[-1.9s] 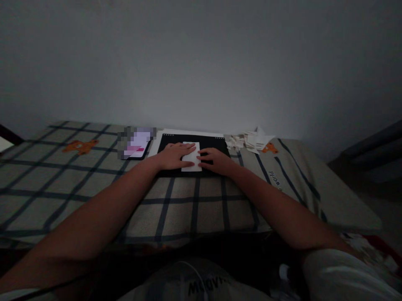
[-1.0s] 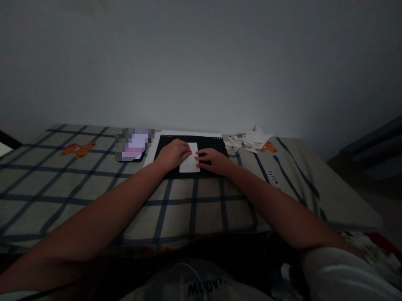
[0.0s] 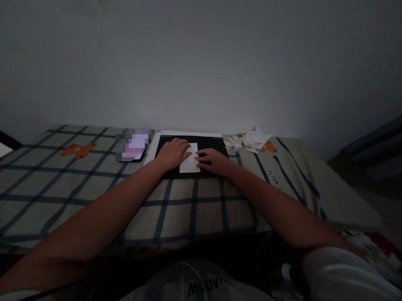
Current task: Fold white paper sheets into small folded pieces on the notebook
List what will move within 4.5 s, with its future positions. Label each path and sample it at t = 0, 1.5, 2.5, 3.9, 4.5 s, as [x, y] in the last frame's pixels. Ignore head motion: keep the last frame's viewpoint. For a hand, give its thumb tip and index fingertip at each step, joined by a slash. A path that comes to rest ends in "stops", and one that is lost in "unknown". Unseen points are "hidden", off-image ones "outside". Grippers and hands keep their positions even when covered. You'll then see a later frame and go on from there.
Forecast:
left hand: [191, 152]/[190, 147] [192, 166]/[191, 147] [194, 169]/[191, 147] [191, 150]/[188, 147] [190, 150]/[190, 147]

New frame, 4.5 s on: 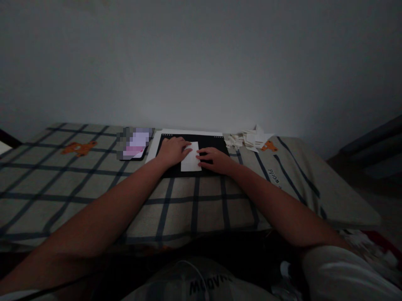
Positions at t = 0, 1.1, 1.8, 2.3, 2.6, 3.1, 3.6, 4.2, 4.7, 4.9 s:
folded white paper sheet: [190, 157] [190, 156] [195, 159] [197, 160] [196, 160] [195, 160] [193, 157] [199, 155] [199, 158] [197, 158]
left hand: [191, 149]/[190, 145] [188, 156]/[193, 149] [192, 157]/[195, 152] [193, 157]/[198, 149] [191, 156]/[196, 148] [190, 157]/[196, 149] [190, 151]/[195, 149] [190, 156]/[195, 156] [191, 162]/[197, 158] [191, 158]/[197, 156]
right hand: [200, 165]/[195, 160] [203, 165]/[199, 164] [201, 161]/[202, 158] [202, 163]/[201, 156] [204, 161]/[203, 152] [203, 161]/[204, 155] [206, 154]/[208, 150] [199, 171]/[197, 172] [208, 166]/[197, 162] [209, 162]/[203, 162]

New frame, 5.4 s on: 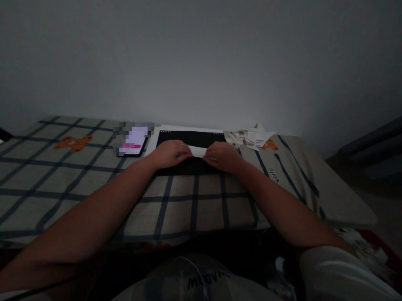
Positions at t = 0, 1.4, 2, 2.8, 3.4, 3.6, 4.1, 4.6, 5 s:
left hand: [191, 156]/[191, 158] [195, 151]/[192, 148] [194, 152]/[192, 147] [196, 156]/[195, 144] [198, 161]/[196, 145] stops
right hand: [205, 159]/[205, 160] [200, 160]/[200, 161] [204, 156]/[199, 158] [204, 155]/[199, 158] [204, 155]/[199, 159] [204, 156]/[199, 159] [203, 156]/[199, 158] stops

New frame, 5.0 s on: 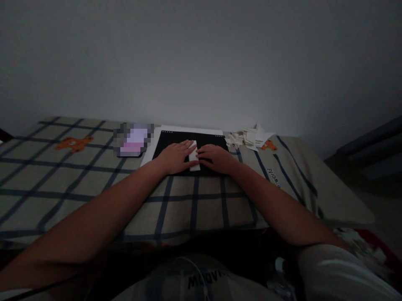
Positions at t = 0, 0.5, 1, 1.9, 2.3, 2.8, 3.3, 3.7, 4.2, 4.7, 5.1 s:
left hand: [198, 162]/[196, 145] [196, 159]/[196, 144] [192, 156]/[192, 153] [192, 169]/[192, 151] [193, 163]/[193, 147] [192, 158]/[192, 148] [190, 148]/[191, 146] [190, 149]/[189, 150] [189, 149]/[188, 149] [189, 146]/[189, 145] [189, 142]/[191, 140]
right hand: [200, 161]/[196, 159] [201, 161]/[196, 159] [201, 161]/[196, 159] [199, 169]/[195, 160] stops

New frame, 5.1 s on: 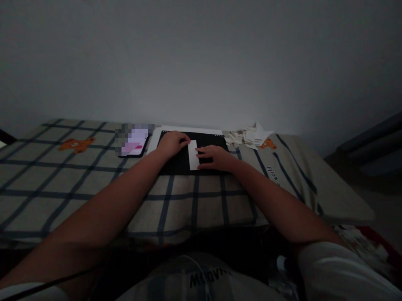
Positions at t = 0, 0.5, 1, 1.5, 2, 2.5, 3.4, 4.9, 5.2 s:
left hand: [189, 142]/[191, 140] [190, 155]/[191, 140] [189, 151]/[191, 140] [191, 158]/[191, 142] [191, 169]/[193, 143] [189, 149]/[190, 143] [188, 142]/[191, 133] [191, 164]/[192, 143] [194, 159]/[192, 145]

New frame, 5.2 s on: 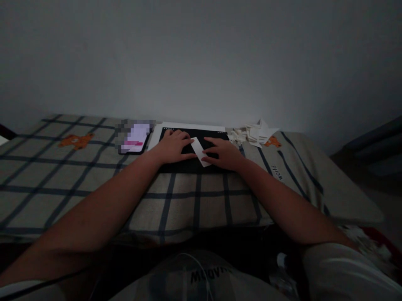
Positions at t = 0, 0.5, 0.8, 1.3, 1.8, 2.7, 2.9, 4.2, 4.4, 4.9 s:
folded white paper sheet: [200, 152] [199, 151] [201, 151] [201, 151] [203, 142] [199, 151] [200, 150] [206, 142] [205, 142] [203, 137]
left hand: [196, 156]/[194, 142] [195, 155]/[196, 150] [195, 151]/[194, 151] [192, 151]/[195, 146] [192, 143]/[196, 136] [197, 150]/[200, 146] [197, 153]/[200, 149] [195, 147]/[201, 142] [194, 148]/[203, 142] [191, 140]/[198, 135]
right hand: [203, 160]/[203, 154] [207, 155]/[204, 151] [209, 149]/[205, 148] [213, 147]/[214, 148] [215, 145]/[211, 146] [204, 162]/[199, 163] [202, 166]/[196, 162] [211, 143]/[208, 135] [212, 145]/[208, 133] [215, 141]/[208, 136]

